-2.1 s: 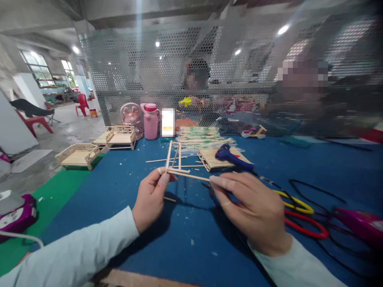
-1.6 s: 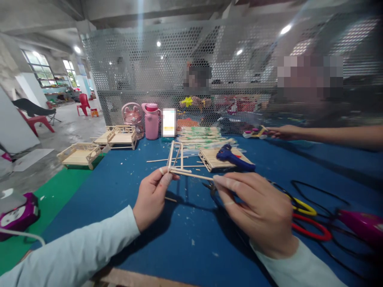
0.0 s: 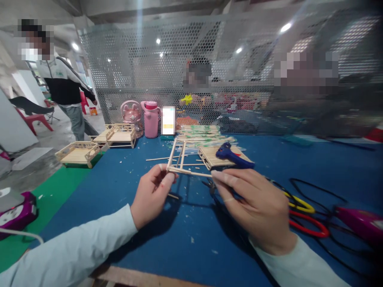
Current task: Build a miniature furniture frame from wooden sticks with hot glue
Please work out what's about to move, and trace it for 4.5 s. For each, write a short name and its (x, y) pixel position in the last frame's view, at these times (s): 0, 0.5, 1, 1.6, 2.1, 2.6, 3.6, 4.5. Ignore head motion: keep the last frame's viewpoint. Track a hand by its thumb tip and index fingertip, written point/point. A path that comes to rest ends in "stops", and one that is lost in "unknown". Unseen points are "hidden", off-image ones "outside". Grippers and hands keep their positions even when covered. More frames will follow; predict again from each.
rectangular wooden stick frame: (177, 160) (179, 166) (168, 161) (172, 162) (174, 165) (178, 167) (174, 164) (179, 164)
long wooden stick: (194, 174) (196, 173) (196, 175) (194, 179) (195, 177) (196, 178) (199, 171) (213, 174)
left hand: (173, 172)/(177, 176) (173, 170)/(179, 174) (169, 166)/(172, 168) (170, 171)/(176, 172) (170, 163)/(170, 170) (171, 173)/(178, 166) (177, 174)/(176, 166) (181, 174)/(181, 170)
right hand: (216, 178)/(212, 175) (218, 179)/(213, 176) (217, 179)/(210, 177) (211, 177)/(206, 176) (211, 177)/(208, 174) (213, 177)/(210, 174) (214, 173)/(212, 171) (203, 176)/(197, 171)

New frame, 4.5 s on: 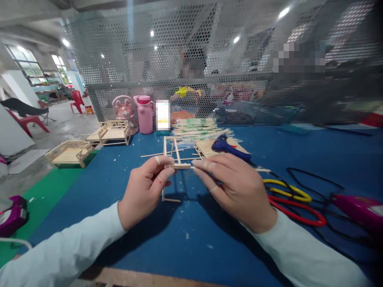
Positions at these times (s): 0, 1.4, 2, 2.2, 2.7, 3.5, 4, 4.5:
rectangular wooden stick frame: (172, 159) (145, 157) (146, 164) stops
long wooden stick: (206, 167) (223, 167) (228, 172) (226, 176) (210, 160) (200, 143) (206, 160) (203, 165)
blue-handled cutting pliers: (207, 183) (207, 183) (207, 183) (207, 183) (207, 183) (256, 186) (218, 211) (214, 209)
left hand: (174, 169)/(174, 165) (155, 175)/(164, 172) (192, 189)/(189, 201) (191, 195)/(188, 207) (189, 184)/(190, 193) (184, 176)/(186, 187) (192, 190)/(193, 198) (192, 191)/(187, 207)
right hand: (196, 170)/(190, 166) (197, 170)/(195, 175) (193, 185)/(189, 185) (194, 190)/(186, 188) (216, 193)/(229, 206) (241, 212)/(228, 164) (246, 237)/(204, 191) (238, 231)/(201, 194)

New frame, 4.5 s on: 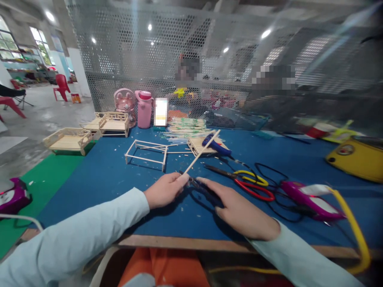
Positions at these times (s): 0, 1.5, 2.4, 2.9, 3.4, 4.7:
long wooden stick: (199, 155) (191, 167) (193, 162) (193, 162) (186, 157) (186, 159)
blue-handled cutting pliers: (205, 190) (210, 207) hidden hidden (202, 182) (203, 180)
left hand: (189, 176)/(184, 188) (193, 186)/(196, 189) (197, 188)/(193, 192) (195, 186)/(192, 192) (192, 177)/(189, 183) (186, 178)/(188, 184)
right hand: (220, 205)/(194, 180) (237, 228)/(199, 210) (183, 168)/(185, 174) (182, 167)/(185, 173) (202, 197)/(213, 193) (227, 200)/(201, 175)

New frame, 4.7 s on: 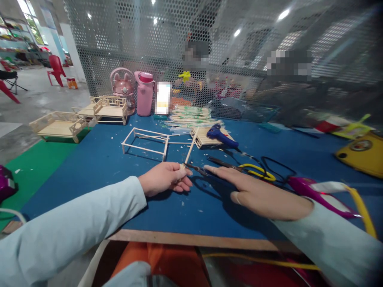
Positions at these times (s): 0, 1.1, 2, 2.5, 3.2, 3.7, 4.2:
long wooden stick: (190, 150) (192, 139) (220, 125) (210, 138) (195, 159) (195, 157) (185, 149)
blue-handled cutting pliers: (206, 173) (198, 170) (223, 159) (225, 153) (230, 144) (211, 136) (215, 140)
bunch of short wooden stick pieces: hidden hidden (192, 171) (182, 162) (187, 169) (185, 167) (179, 160)
left hand: (189, 171)/(191, 176) (181, 159)/(181, 171) (192, 172)/(189, 183) (188, 160)/(196, 167) (195, 170)/(195, 177) (189, 168)/(193, 176) (184, 161)/(188, 167)
right hand: (233, 195)/(204, 167) (211, 186)/(199, 164) (229, 179)/(216, 162) unknown

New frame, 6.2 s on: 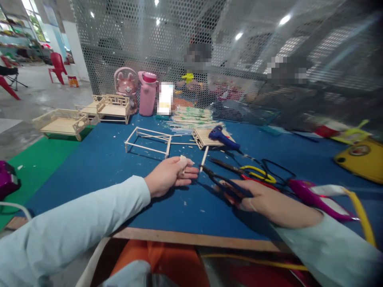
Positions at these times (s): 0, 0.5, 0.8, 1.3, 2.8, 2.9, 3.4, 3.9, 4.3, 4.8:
long wooden stick: (204, 158) (192, 164) (191, 169) (183, 160) (197, 169) (197, 169) (193, 165) (193, 164) (191, 162) (189, 159)
blue-handled cutting pliers: (226, 185) (217, 187) (216, 191) (233, 185) (206, 151) (205, 151) (209, 147) (199, 152) (198, 150) (211, 172)
bunch of short wooden stick pieces: (182, 160) (185, 167) (184, 165) (179, 159) (187, 173) (185, 173) (187, 168) (187, 168) (185, 168) (183, 163)
left hand: (186, 158)/(193, 167) (192, 165)/(197, 171) (190, 163)/(195, 169) (187, 157)/(188, 163) (197, 180)/(196, 183) (198, 183)/(195, 183) (201, 177)/(196, 175) (200, 175)/(193, 180) (201, 173)/(193, 178) (193, 167)/(192, 169)
right hand: (242, 202)/(221, 193) (241, 206)/(215, 199) (242, 209)/(210, 199) (243, 200)/(218, 182) (187, 172)/(189, 153) (187, 171)/(188, 152) (193, 167)/(193, 150) (189, 168)/(187, 155) (189, 165)/(187, 153) (216, 186)/(206, 165)

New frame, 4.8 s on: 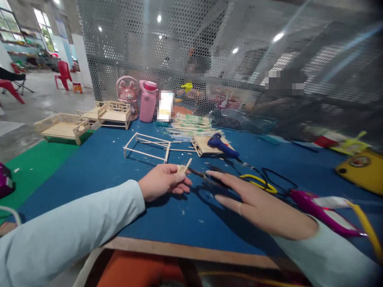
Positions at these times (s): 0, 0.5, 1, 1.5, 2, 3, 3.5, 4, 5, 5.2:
blue-handled cutting pliers: (209, 180) (210, 178) (210, 180) (204, 184) (200, 179) (211, 167) (193, 192) stops
bunch of short wooden stick pieces: (181, 170) (183, 170) (183, 172) (183, 171) (184, 170) (183, 173) (179, 170) (181, 169) (174, 180) (174, 180)
left hand: (191, 174)/(189, 176) (191, 175)/(190, 178) (187, 176)/(188, 184) (184, 172)/(182, 187) (184, 175)/(185, 186) (189, 176)/(191, 179) (189, 184)/(190, 179) (191, 179)/(186, 182) (147, 157)/(148, 158) (155, 155)/(155, 157)
right hand: (214, 195)/(204, 172) (215, 192)/(205, 169) (221, 194)/(197, 174) (215, 198)/(200, 176) (220, 198)/(209, 174) (208, 175)/(200, 169) (176, 173)/(173, 172) (176, 170)/(176, 176) (190, 172)/(183, 166) (189, 163)/(184, 162)

